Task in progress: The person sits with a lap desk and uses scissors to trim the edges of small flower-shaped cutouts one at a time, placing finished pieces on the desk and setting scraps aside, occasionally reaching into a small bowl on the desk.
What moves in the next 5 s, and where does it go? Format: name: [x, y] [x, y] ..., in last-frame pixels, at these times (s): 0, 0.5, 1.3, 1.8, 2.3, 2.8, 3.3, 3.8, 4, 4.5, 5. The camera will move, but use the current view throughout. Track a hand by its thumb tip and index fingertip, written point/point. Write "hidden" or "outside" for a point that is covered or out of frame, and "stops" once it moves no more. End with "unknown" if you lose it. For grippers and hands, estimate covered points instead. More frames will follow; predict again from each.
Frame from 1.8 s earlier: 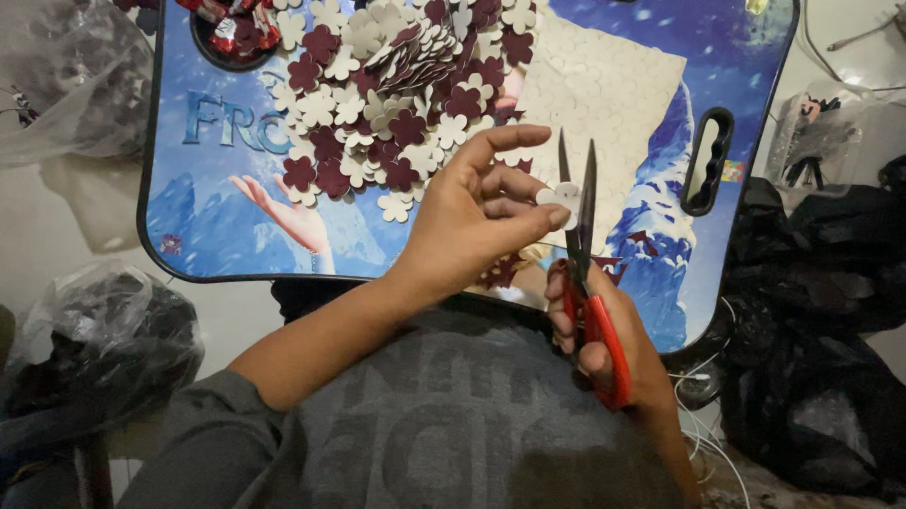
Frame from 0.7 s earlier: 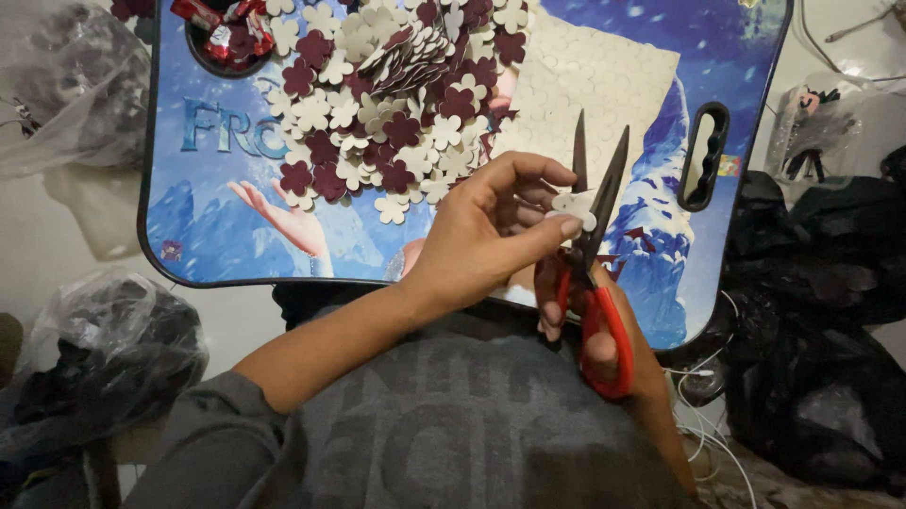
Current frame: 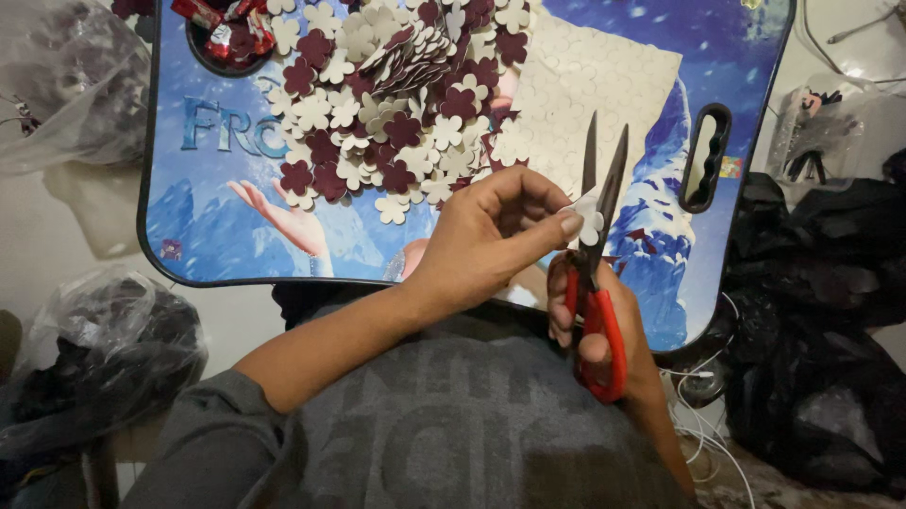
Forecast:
red-handled scissors: [586, 266] [587, 265] [580, 267] [575, 273] [575, 269] [572, 268] [573, 272] [569, 274] [567, 276] stops
small white flower cutout: [585, 219] [584, 237] [561, 235] [551, 220] [550, 205] [550, 220] [548, 218] [544, 211] [539, 208] [527, 210] [528, 213]
left hand: [568, 224]/[565, 213] [576, 234]/[577, 215] [554, 225]/[554, 190] [543, 209]/[543, 169] [539, 199]/[529, 152] [554, 235]/[546, 178] [547, 230]/[539, 161] [535, 216]/[524, 148] [533, 209]/[517, 140] [521, 198]/[500, 129] [521, 197]/[508, 138]
right hand: [606, 347]/[553, 277] [608, 358]/[550, 258] [609, 355]/[546, 293] [607, 360]/[548, 304] [593, 355]/[551, 302] [591, 363]/[539, 270] [596, 363]/[544, 293] [597, 363]/[544, 303] [597, 362]/[547, 311] [596, 371]/[554, 325] [598, 370]/[559, 330]

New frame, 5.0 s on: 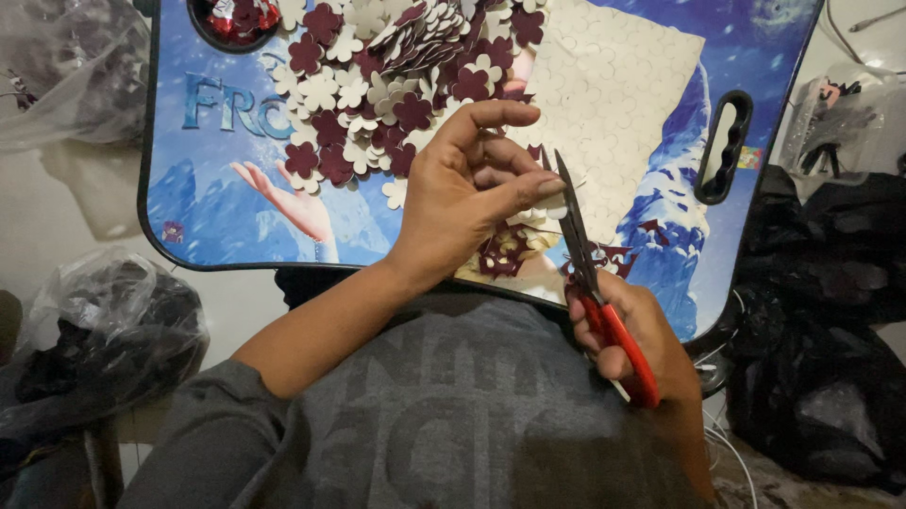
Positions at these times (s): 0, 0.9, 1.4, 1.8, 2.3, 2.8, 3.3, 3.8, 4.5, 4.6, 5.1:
red-handled scissors: [583, 267] [596, 256] [594, 257] [594, 256] [590, 261] [589, 262] [585, 264] [613, 244] [606, 250] [614, 250] [642, 238]
small white flower cutout: [552, 197] [587, 211] [587, 212] [590, 213] [585, 232] [574, 231] [561, 223] [530, 187] [460, 125] stops
left hand: [546, 180]/[534, 117] [581, 221]/[577, 192] [585, 230]/[579, 201] [582, 211]/[582, 189] [581, 234]/[582, 206] [569, 221]/[571, 199] [557, 213]/[559, 202] [522, 188]/[525, 150] [426, 109]/[406, 45] [401, 115]/[359, 50] [544, 197]/[547, 157]
right hand: [624, 358]/[576, 318] [633, 347]/[555, 286] [621, 348]/[557, 280] [615, 348]/[553, 270] [615, 356]/[554, 232] [614, 356]/[557, 281] [596, 348]/[565, 294] [629, 321]/[582, 278] [611, 317]/[579, 279] [600, 311]/[588, 278] [606, 283]/[629, 265]

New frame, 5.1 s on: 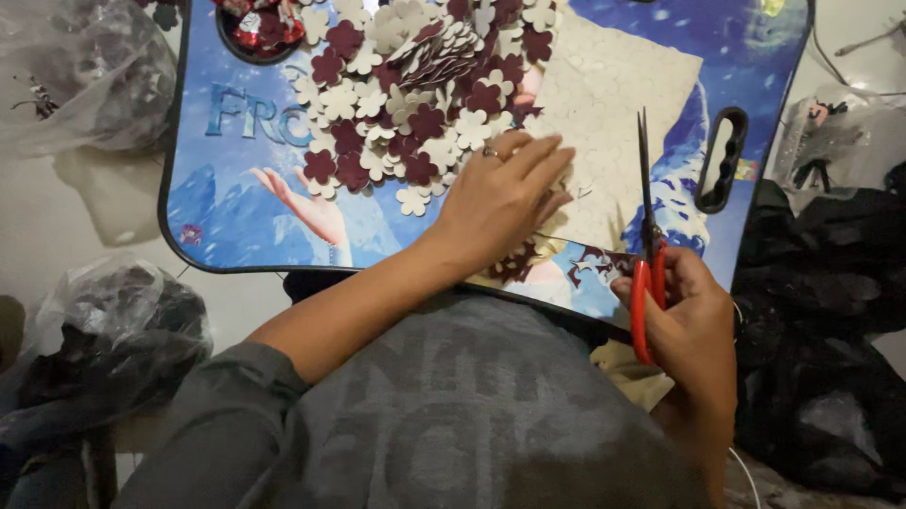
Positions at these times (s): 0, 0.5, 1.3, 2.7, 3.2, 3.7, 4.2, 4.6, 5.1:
red-handled scissors: [651, 238] [679, 230] [689, 208] [586, 250] [585, 252] [581, 255] [585, 261] [582, 263] [579, 265]
white piece with flower outline: hidden [573, 176] [588, 227] [568, 196] [563, 198] [556, 189] [565, 203] [557, 200] [558, 205]
small stack of white pieces: hidden [568, 181] [543, 171] hidden hidden hidden hidden hidden hidden
left hand: [559, 197]/[563, 159] [570, 199]/[572, 155] [549, 178]/[554, 174] [564, 206]/[559, 168] [564, 207]/[558, 170] [557, 199]/[546, 149] [567, 216]/[560, 154] [560, 215]/[544, 134] [557, 212]/[541, 138]
right hand: [617, 280]/[638, 264] [640, 273]/[643, 252] [611, 247]/[649, 222] [587, 314]/[549, 235] [592, 316]/[547, 265] [589, 319]/[545, 275] [603, 324]/[545, 257] [598, 329]/[552, 291] [596, 331]/[545, 285]

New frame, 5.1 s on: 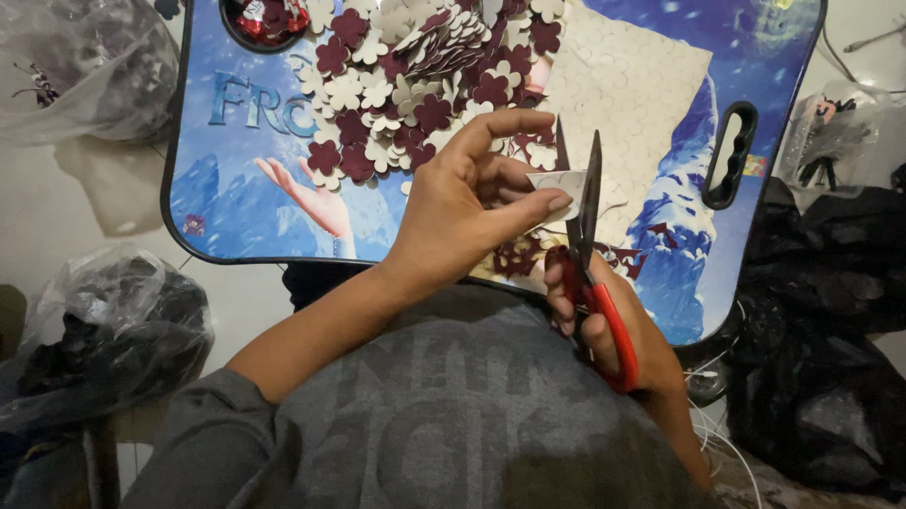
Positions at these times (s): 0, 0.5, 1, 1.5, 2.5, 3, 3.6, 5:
white piece with flower outline: [561, 192] [547, 195] [545, 195] [574, 211] [578, 225] [566, 223] [553, 207] [555, 187]
left hand: [559, 200]/[544, 124] [552, 199]/[534, 118] [552, 197]/[537, 125] [572, 221]/[563, 207] [572, 222]/[575, 209] [566, 220]/[563, 192] [549, 200]/[551, 186] [553, 201]/[553, 150]
right hand: [598, 320]/[545, 276] [594, 323]/[553, 293] [587, 319]/[551, 291] [615, 304]/[543, 260] [598, 317]/[550, 228] [601, 318]/[539, 232] [590, 307]/[553, 282] [588, 308]/[548, 265]

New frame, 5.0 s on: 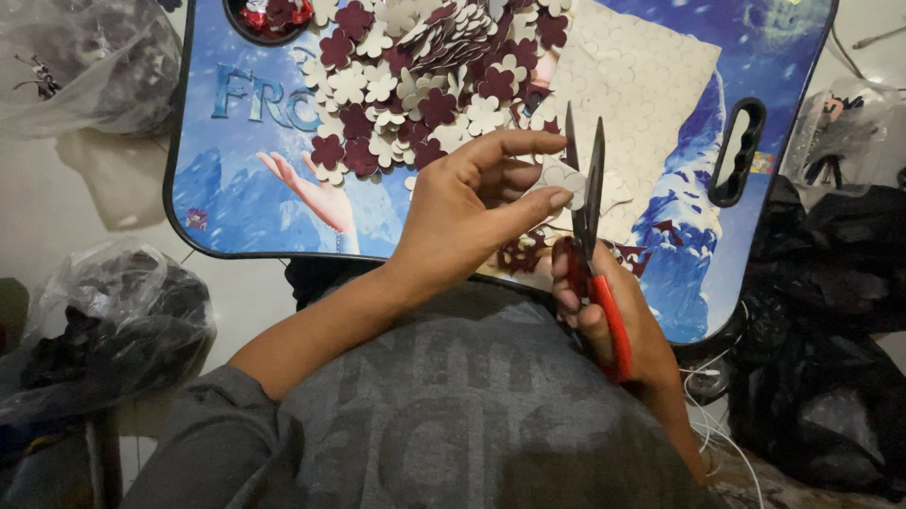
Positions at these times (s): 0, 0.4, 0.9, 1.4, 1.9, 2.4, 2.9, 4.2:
white piece with flower outline: [561, 184] [551, 183] [540, 186] [554, 198] [578, 202] [572, 196] [577, 207] [555, 186]
left hand: [559, 198]/[558, 147] [549, 185]/[541, 123] [537, 174]/[515, 110] [550, 191]/[535, 132] [573, 216]/[570, 186] [573, 206]/[574, 164] [570, 216]/[580, 181] [542, 189]/[547, 136]
right hand: [594, 307]/[551, 264] [589, 312]/[557, 284] [590, 317]/[554, 292] [595, 314]/[543, 271] [610, 307]/[542, 251] [600, 302]/[542, 256] [610, 306]/[545, 247] [607, 305]/[568, 288]

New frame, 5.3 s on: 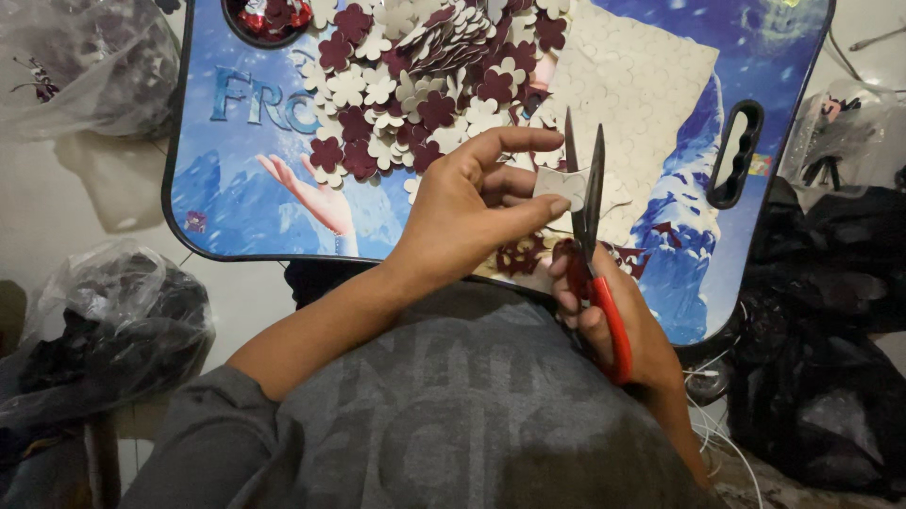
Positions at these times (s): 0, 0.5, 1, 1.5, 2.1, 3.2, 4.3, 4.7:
white piece with flower outline: [561, 194] [558, 190] [571, 195] [566, 200] [575, 207] [594, 206] [583, 213] [585, 215]
left hand: [558, 206]/[558, 142] [554, 201]/[552, 139] [564, 204]/[553, 140] [559, 206]/[536, 141] [571, 217]/[556, 164] [586, 224]/[577, 204] [577, 208]/[579, 180] [581, 212]/[586, 194]
right hand: [591, 309]/[551, 266] [597, 314]/[562, 283] [599, 319]/[550, 255] [603, 325]/[559, 285] [610, 322]/[550, 259] [618, 313]/[550, 243] [625, 320]/[555, 238] [620, 322]/[556, 235]

